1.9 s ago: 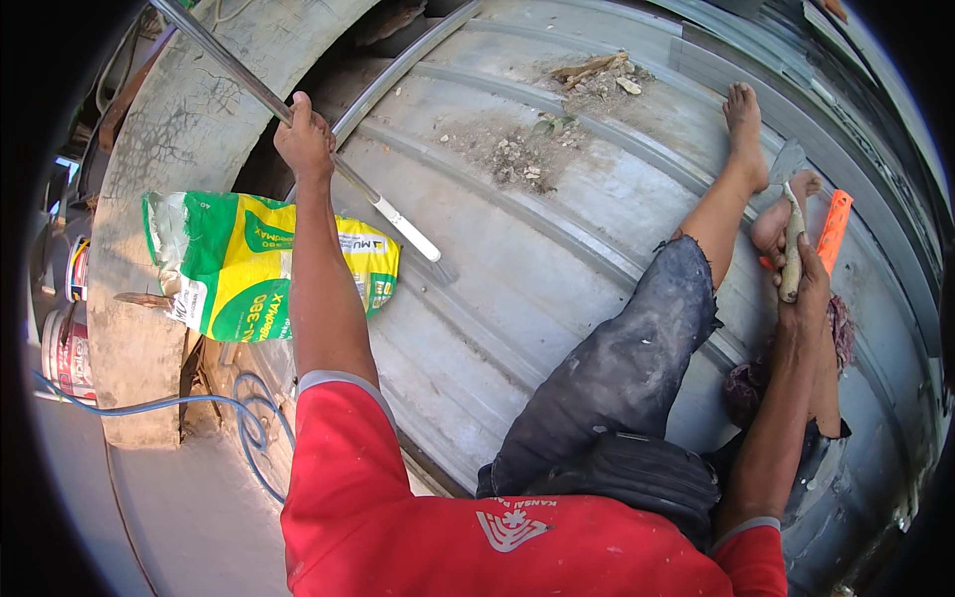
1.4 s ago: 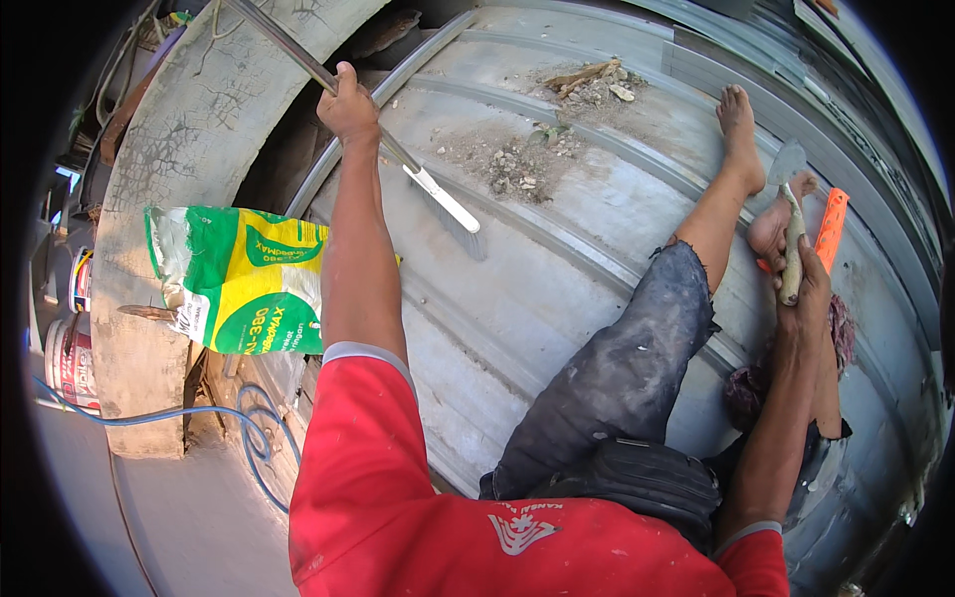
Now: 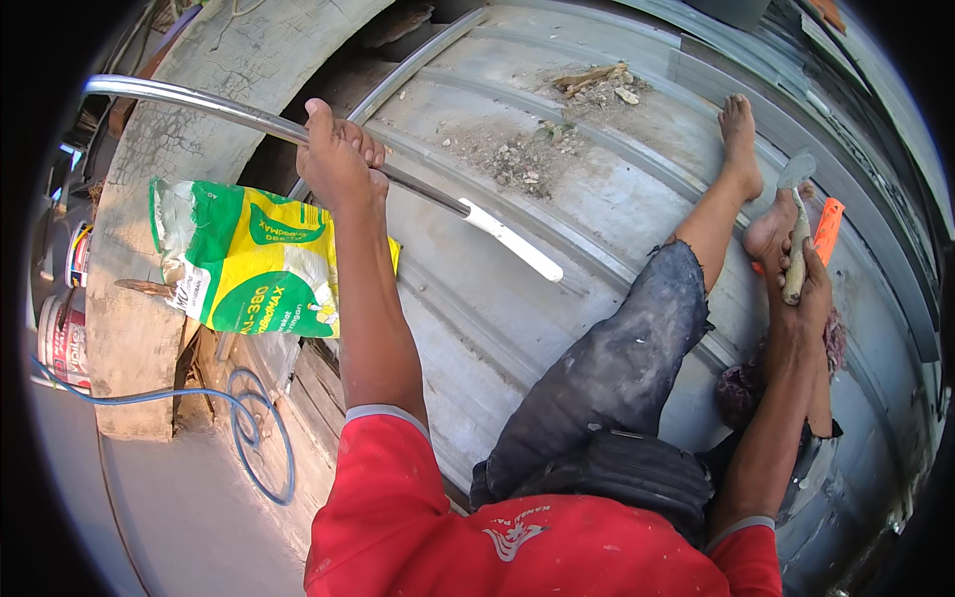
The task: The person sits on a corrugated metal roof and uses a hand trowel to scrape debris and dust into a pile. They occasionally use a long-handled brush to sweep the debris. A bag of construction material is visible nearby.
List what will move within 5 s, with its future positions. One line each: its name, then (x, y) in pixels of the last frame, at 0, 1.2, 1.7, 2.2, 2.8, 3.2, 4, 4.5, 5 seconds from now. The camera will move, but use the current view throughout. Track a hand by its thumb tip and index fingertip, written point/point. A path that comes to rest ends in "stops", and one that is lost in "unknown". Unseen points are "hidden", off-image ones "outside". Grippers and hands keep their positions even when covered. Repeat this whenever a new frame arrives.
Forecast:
long-handled brush with metal pole and white head: (298, 136) (324, 175) (297, 85) (287, 82) (374, 121) (375, 103) (314, 93) (341, 89) (289, 111)
hand trowel with wooden handle: (801, 224) (794, 221) (653, 222) (637, 183) (747, 206) (757, 204) (772, 195) (782, 195) (794, 192)
left hand: (306, 100)/(334, 138) (342, 136)/(376, 175) (252, 40)/(283, 68) (235, 42)/(266, 70) (388, 85)/(411, 126) (393, 75)/(410, 112) (332, 58)/(350, 99) (353, 65)/(369, 92) (289, 74)/(310, 104)
right hand: (810, 239)/(795, 234) (803, 238)/(789, 232) (671, 239)/(663, 235) (658, 202)/(644, 203) (759, 229)/(748, 223) (768, 226)/(757, 219) (786, 227)/(773, 209) (796, 228)/(781, 213) (808, 228)/(792, 213)

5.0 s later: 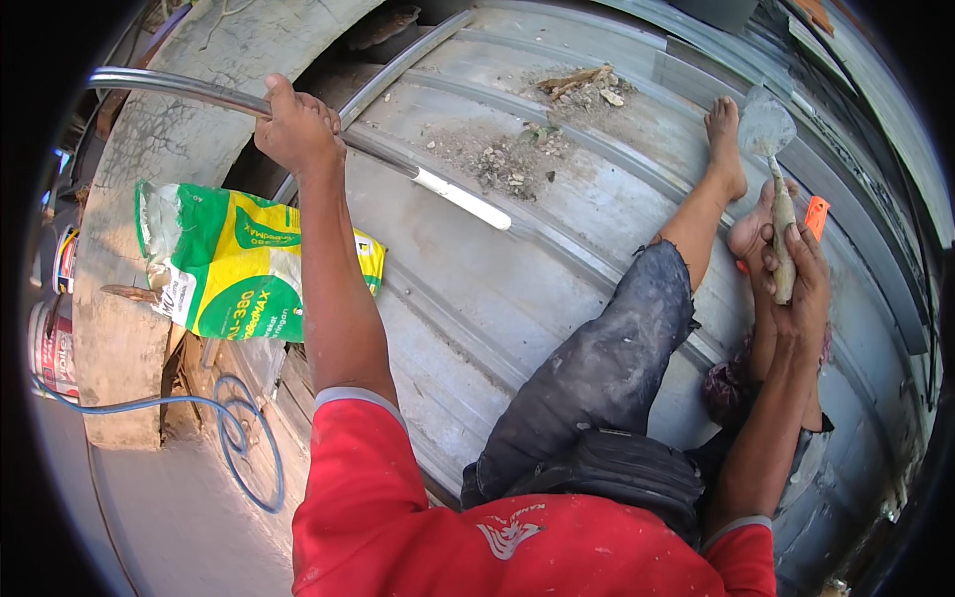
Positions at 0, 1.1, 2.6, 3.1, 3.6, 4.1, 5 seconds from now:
long-handled brush with metal pole and white head: (276, 112) (312, 99) (267, 129) (271, 118) (296, 110) (278, 128) (292, 114)
hand trowel with wooden handle: (779, 191) (789, 195) (806, 197) (812, 193) (829, 191) (846, 185) (850, 198)
left hand: (277, 75)/(298, 105) (323, 70)/(348, 97) (278, 105)/(297, 123) (283, 90)/(301, 114) (312, 89)/(332, 111) (284, 98)/(311, 122) (305, 92)/(327, 112)
right hand: (793, 226)/(777, 212) (802, 230)/(790, 212) (818, 236)/(803, 216) (823, 235)/(809, 215) (839, 237)/(823, 214) (855, 235)/(839, 211) (857, 245)/(842, 223)

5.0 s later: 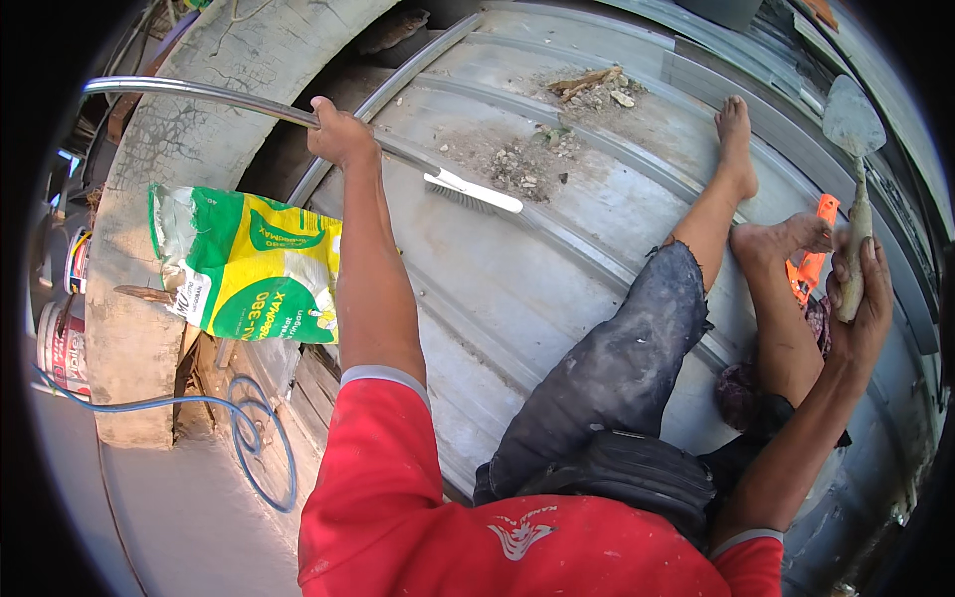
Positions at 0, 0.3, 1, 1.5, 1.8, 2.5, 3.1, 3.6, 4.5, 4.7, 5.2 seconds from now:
long-handled brush with metal pole and white head: (304, 118) (299, 152) (272, 120) (265, 118) (278, 90) (254, 87) (241, 103) (346, 95) (355, 44) (343, 30) (349, 64)
hand trowel with wooden handle: (859, 194) (868, 198) (870, 197) (841, 193) (839, 188) (849, 191) (839, 187) (842, 193) (875, 212) (885, 217) (870, 210)
left hand: (317, 96)/(339, 116) (313, 125)/(338, 142) (278, 91)/(310, 115) (276, 99)/(290, 113) (290, 73)/(302, 91) (283, 80)/(293, 65) (285, 101)/(285, 110) (343, 130)/(334, 132) (390, 59)/(381, 83) (383, 36)/(376, 59) (367, 83)/(356, 101)
right hand: (868, 242)/(852, 220) (874, 245)/(858, 222) (877, 246)/(862, 223) (850, 237)/(838, 220) (847, 236)/(836, 217) (856, 237)/(844, 218) (848, 237)/(837, 215) (849, 245)/(839, 220) (878, 259)/(864, 232) (887, 265)/(874, 236) (874, 257)/(861, 232)

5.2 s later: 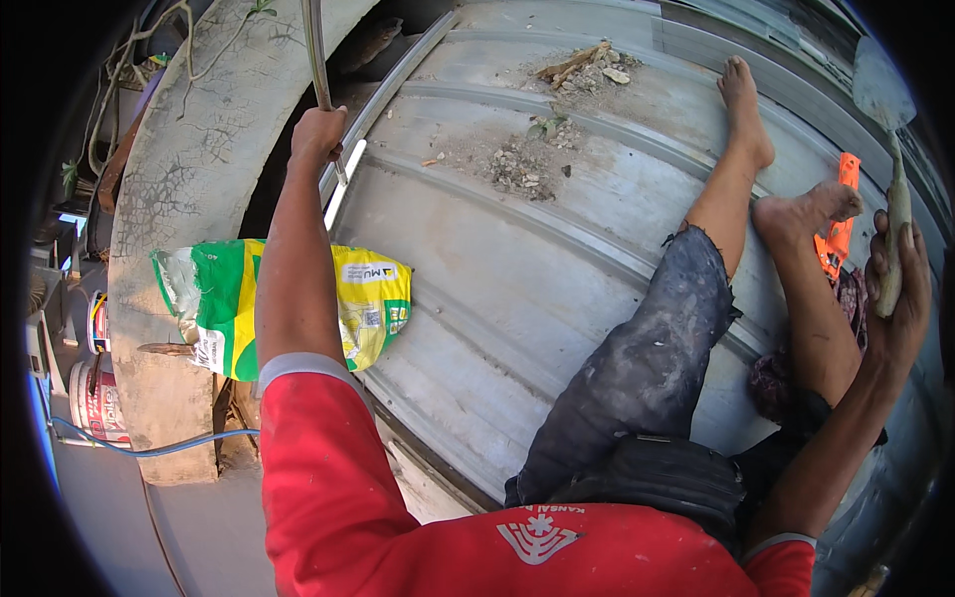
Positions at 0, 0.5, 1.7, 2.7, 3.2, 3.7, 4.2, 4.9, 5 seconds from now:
long-handled brush with metal pole and white head: (322, 93) (346, 119) (341, 104) (326, 68) (276, 110) (242, 192) (214, 150) (396, 167) (431, 207)
hand trowel with wooden handle: (897, 176) (892, 199) (927, 239) (914, 215) (926, 224) (936, 221) hidden (904, 179) (902, 175)
left hand: (344, 107)/(338, 127) (367, 156)/(357, 170) (388, 135)/(357, 162) (348, 60)/(350, 86) (299, 95)/(308, 115) (263, 163)/(284, 172) (237, 114)/(261, 127) (378, 135)/(372, 136) (395, 151)/(389, 152)
right hand: (906, 232)/(889, 202) (900, 228)/(884, 202) (935, 251)/(918, 210) (921, 246)/(907, 212) (931, 250)/(917, 216) (940, 253)/(926, 211) unknown

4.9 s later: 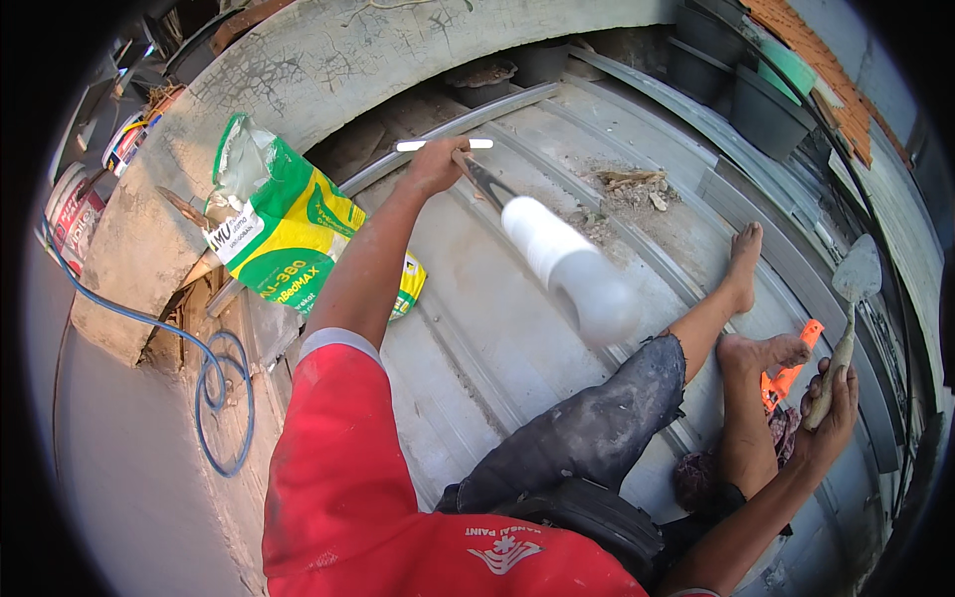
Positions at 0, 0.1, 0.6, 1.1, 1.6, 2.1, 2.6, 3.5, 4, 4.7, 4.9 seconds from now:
long-handled brush with metal pole and white head: (489, 187) (495, 231) (454, 250) (443, 262) stops
hand trowel with wooden handle: (848, 331) (846, 328) (814, 326) (812, 329) (870, 408) (887, 462) (892, 525) (781, 245) (662, 282) (599, 292) (578, 280)
left hand: (471, 154)/(464, 151) (473, 174)/(467, 171) (427, 209)/(428, 204) (418, 230)/(421, 226) (483, 296)/(481, 270) (493, 424)/(498, 395) (502, 406)/(510, 380) (413, 577)/(420, 573) (435, 582)/(446, 587) (372, 368)/(371, 359) (371, 395)/(370, 369)
right hand: (842, 371)/(840, 356) (840, 369)/(838, 355) (813, 354)/(811, 339) (813, 364)/(812, 349) (860, 439)/(863, 418) (871, 491)/(874, 460) (868, 556)/(879, 518) (784, 268)/(774, 264) (670, 302)/(665, 300) (613, 304)/(612, 301) (589, 291)/(590, 292)

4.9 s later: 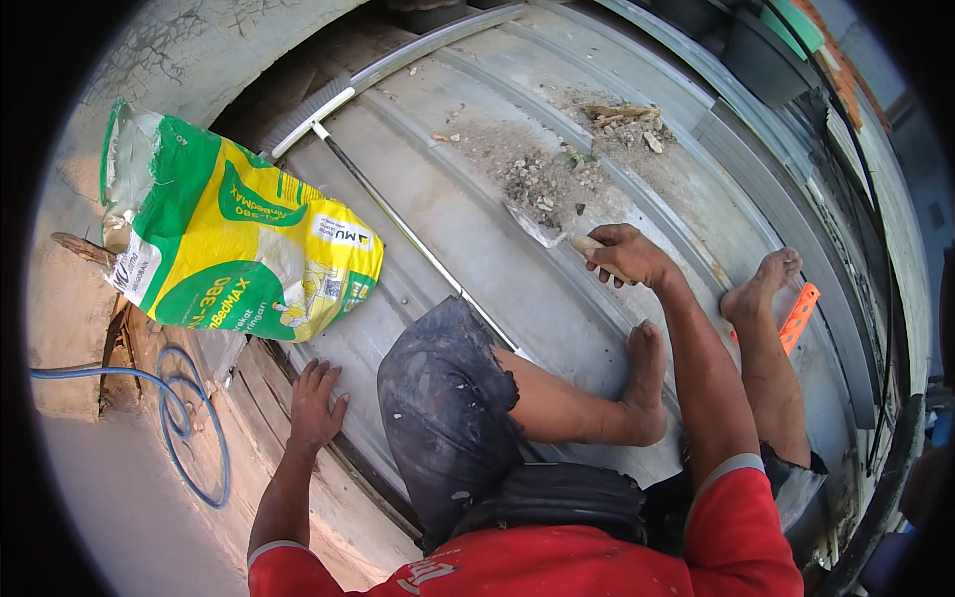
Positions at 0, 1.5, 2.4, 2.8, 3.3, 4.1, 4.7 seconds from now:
hand trowel with wooden handle: (575, 240) (565, 209) (597, 167) (563, 89) (199, 25) (156, 125) (600, 262)
left hand: (343, 397)/(336, 368) (345, 403)/(334, 373) (200, 311)/(211, 284) (209, 310)/(218, 284) (297, 363)/(260, 360) (301, 373)/(263, 368) (290, 371)/(258, 366)
right hand: (590, 256)/(587, 253) (573, 235)/(582, 229) (612, 192)/(621, 174) (601, 111)/(603, 86) outside (182, 88)/(184, 138) (607, 269)/(612, 267)

